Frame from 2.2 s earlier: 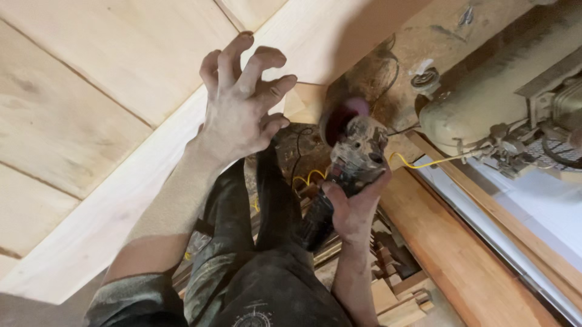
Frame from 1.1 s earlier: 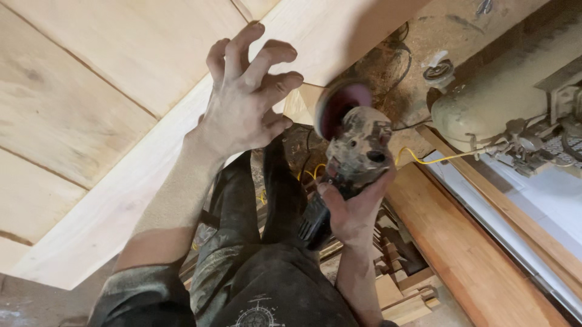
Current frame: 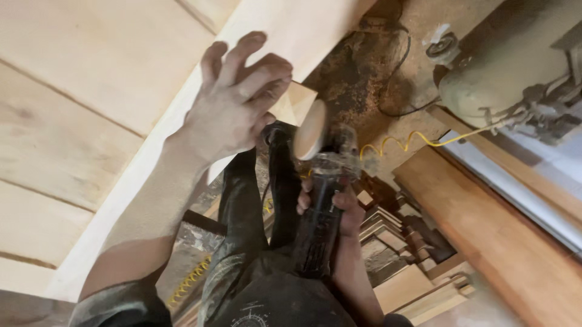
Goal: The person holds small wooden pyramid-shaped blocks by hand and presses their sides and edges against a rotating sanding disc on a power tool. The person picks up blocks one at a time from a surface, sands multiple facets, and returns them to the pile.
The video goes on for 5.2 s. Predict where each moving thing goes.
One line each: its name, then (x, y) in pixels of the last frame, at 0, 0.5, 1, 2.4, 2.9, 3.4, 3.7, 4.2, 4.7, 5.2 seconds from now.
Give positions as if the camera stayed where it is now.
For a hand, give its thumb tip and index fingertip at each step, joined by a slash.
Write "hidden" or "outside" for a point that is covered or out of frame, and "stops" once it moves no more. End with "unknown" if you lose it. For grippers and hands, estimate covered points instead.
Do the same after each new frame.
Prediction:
angle grinder with sanding disc: (326, 186) (325, 176) (325, 178) (355, 183) (357, 183) (359, 181) (356, 180) (338, 172) (329, 172) (324, 172)
left hand: (270, 122)/(285, 87) (272, 128)/(288, 90) (273, 128)/(286, 98) (260, 144)/(289, 113) (283, 128)/(286, 89) (278, 104)/(283, 104) (286, 136)/(283, 101) (283, 133)/(292, 102) stops
right hand: (338, 200)/(317, 168) (337, 186)/(317, 156) (336, 185)/(313, 159) (347, 201)/(362, 162) (349, 198)/(362, 167) (347, 200)/(357, 159) (343, 199)/(367, 158) (320, 189)/(363, 152) (310, 191)/(349, 162) (302, 189)/(346, 160)

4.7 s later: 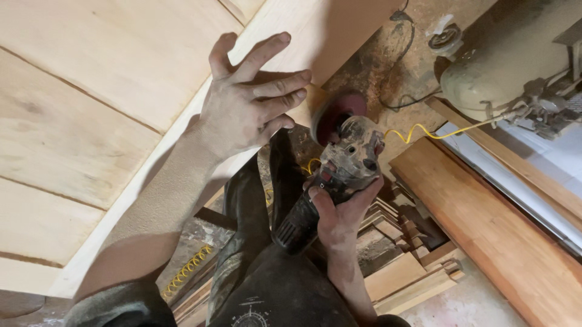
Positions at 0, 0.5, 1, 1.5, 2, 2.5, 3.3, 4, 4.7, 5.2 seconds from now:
angle grinder with sanding disc: (336, 171) (331, 171) (339, 186) (324, 186) (331, 185) (319, 199) (329, 193) (322, 193) (314, 209) (369, 218)
tan wooden pyramid block: (306, 105) (307, 104) (307, 103) (314, 103) (312, 103) (309, 104) (294, 106) (299, 115) (298, 111) (263, 80)
left hand: (293, 131)/(298, 104) (291, 128)/(298, 101) (292, 128)/(303, 94) (295, 127)/(309, 97) (290, 120)/(303, 99) (291, 115)/(307, 101) (274, 134)/(288, 100) (279, 134)/(298, 116) (276, 124)/(295, 114) (246, 88)/(260, 58)
right hand: (317, 191)/(357, 161) (309, 189)/(354, 159) (322, 203)/(340, 170) (338, 195)/(316, 168) (346, 192)/(318, 166) (330, 204)/(300, 187) (341, 196)/(322, 171) (337, 198)/(312, 173) (323, 209)/(297, 196) (385, 215)/(360, 194)

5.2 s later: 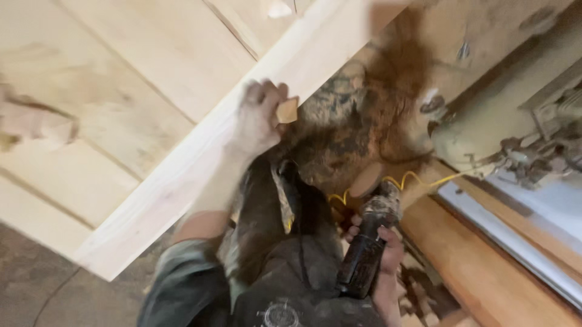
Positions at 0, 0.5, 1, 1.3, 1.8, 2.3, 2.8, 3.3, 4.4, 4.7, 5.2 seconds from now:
angle grinder with sanding disc: (371, 234) (394, 217) (392, 214) (391, 215) (349, 215) (330, 217) (327, 211) (317, 211) (385, 218) (402, 198) (398, 190)
tan wooden pyramid block: (287, 111) (303, 172) (302, 199) (297, 204) (313, 158) (320, 138) (318, 143) (321, 144) (269, 187) (214, 119) (74, 109)
left hand: (275, 117)/(286, 96) (289, 174)/(294, 175) (291, 195)/(295, 203) (283, 201)/(298, 203) (284, 118)/(297, 85) (314, 152)/(329, 130) (311, 161)/(323, 140) (317, 163)/(328, 142) (256, 220)/(246, 156) (226, 132)/(205, 115) (82, 94)/(50, 95)
right hand: (384, 230)/(363, 214) (412, 218)/(391, 195) (411, 214)/(390, 190) (408, 216)/(391, 189) (364, 212)/(348, 199) (340, 224)/(317, 210) (333, 216)/(318, 199) (326, 212)/(309, 201) (405, 220)/(382, 195) (418, 198)/(396, 179) (418, 187)/(395, 166)

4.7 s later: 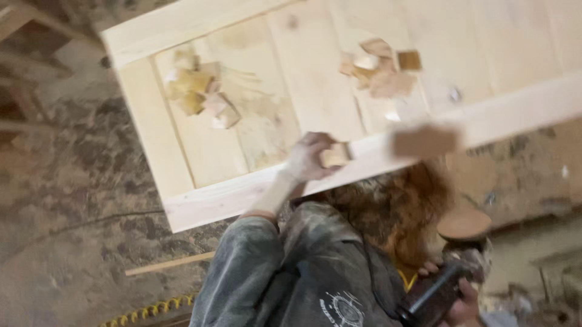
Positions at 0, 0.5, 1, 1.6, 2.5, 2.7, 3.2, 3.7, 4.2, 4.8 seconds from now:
angle grinder with sanding disc: (447, 277) (447, 268) (438, 326) outside (396, 275) (384, 248) (378, 234) (375, 240) stops
tan wooden pyramid block: (335, 154) (242, 111) (215, 106) (215, 106) (215, 106) hidden hidden hidden hidden hidden
pale wooden pyramid block: (392, 111) hidden hidden (381, 124) (354, 189) (359, 192) (359, 195) (365, 197) stops
left hand: (338, 166)/(331, 149) (257, 105)/(240, 98) (382, 129)/(378, 111) (377, 141)/(374, 117) (344, 198)/(358, 176) (347, 204)/(365, 179) (348, 202)/(361, 186) (351, 202)/(365, 185) stops
right hand: (465, 280)/(445, 260) (468, 269)/(448, 248) outside/(437, 310) outside (384, 286)/(396, 267) (366, 256)/(401, 246) (360, 240)/(401, 234) (359, 245)/(397, 244) stops

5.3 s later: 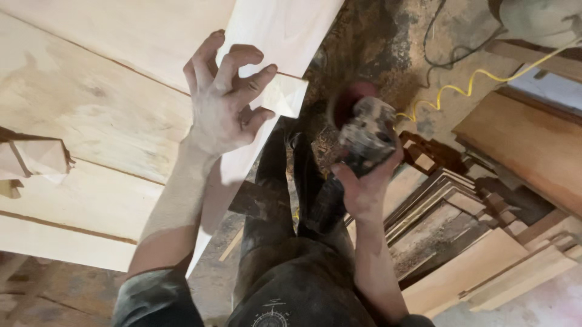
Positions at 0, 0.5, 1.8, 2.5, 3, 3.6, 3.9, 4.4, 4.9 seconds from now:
angle grinder with sanding disc: (356, 150) (369, 162) (340, 152) (354, 154) (368, 160) (346, 150) (349, 153) (346, 153) (341, 154)
pale wooden pyramid block: (285, 94) (275, 89) (294, 102) (302, 103) (278, 92) (290, 110) (300, 109) (299, 108) (294, 108)
left hand: (277, 112)/(273, 73) (282, 113)/(253, 83) (294, 130)/(286, 90) (294, 132)/(290, 90) (276, 121)/(257, 71) (287, 134)/(280, 96) stops
right hand: (340, 167)/(390, 131) (353, 175)/(401, 136) (325, 173)/(373, 127) (338, 172)/(388, 132) (354, 176)/(389, 138) (327, 179)/(364, 136) (331, 177)/(369, 140) (328, 177)/(367, 144) (323, 178)/(369, 142)

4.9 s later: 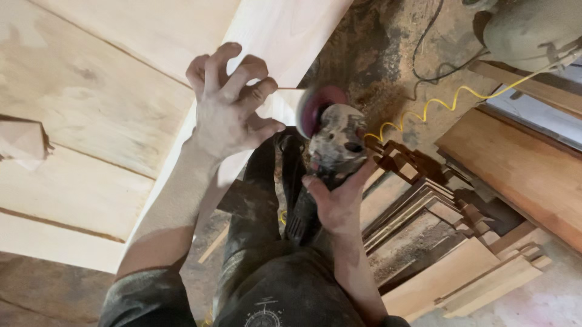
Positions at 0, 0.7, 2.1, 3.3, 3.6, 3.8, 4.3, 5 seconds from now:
angle grinder with sanding disc: (329, 156) (345, 157) (335, 158) (339, 165) (341, 179) (331, 178) (321, 180) (325, 174)
left hand: (278, 133)/(269, 91) (277, 130)/(271, 89) (277, 132)/(281, 93) (277, 128)/(278, 91) (258, 112)/(278, 79) (266, 104)/(285, 81) (277, 124)/(285, 94) (274, 123)/(283, 99)
right hand: (311, 179)/(358, 145) (328, 174)/(376, 146) (318, 179)/(356, 147) (323, 181)/(359, 153) (344, 185)/(333, 162) (342, 188)/(325, 164) (334, 188)/(313, 163) (339, 176)/(314, 160)

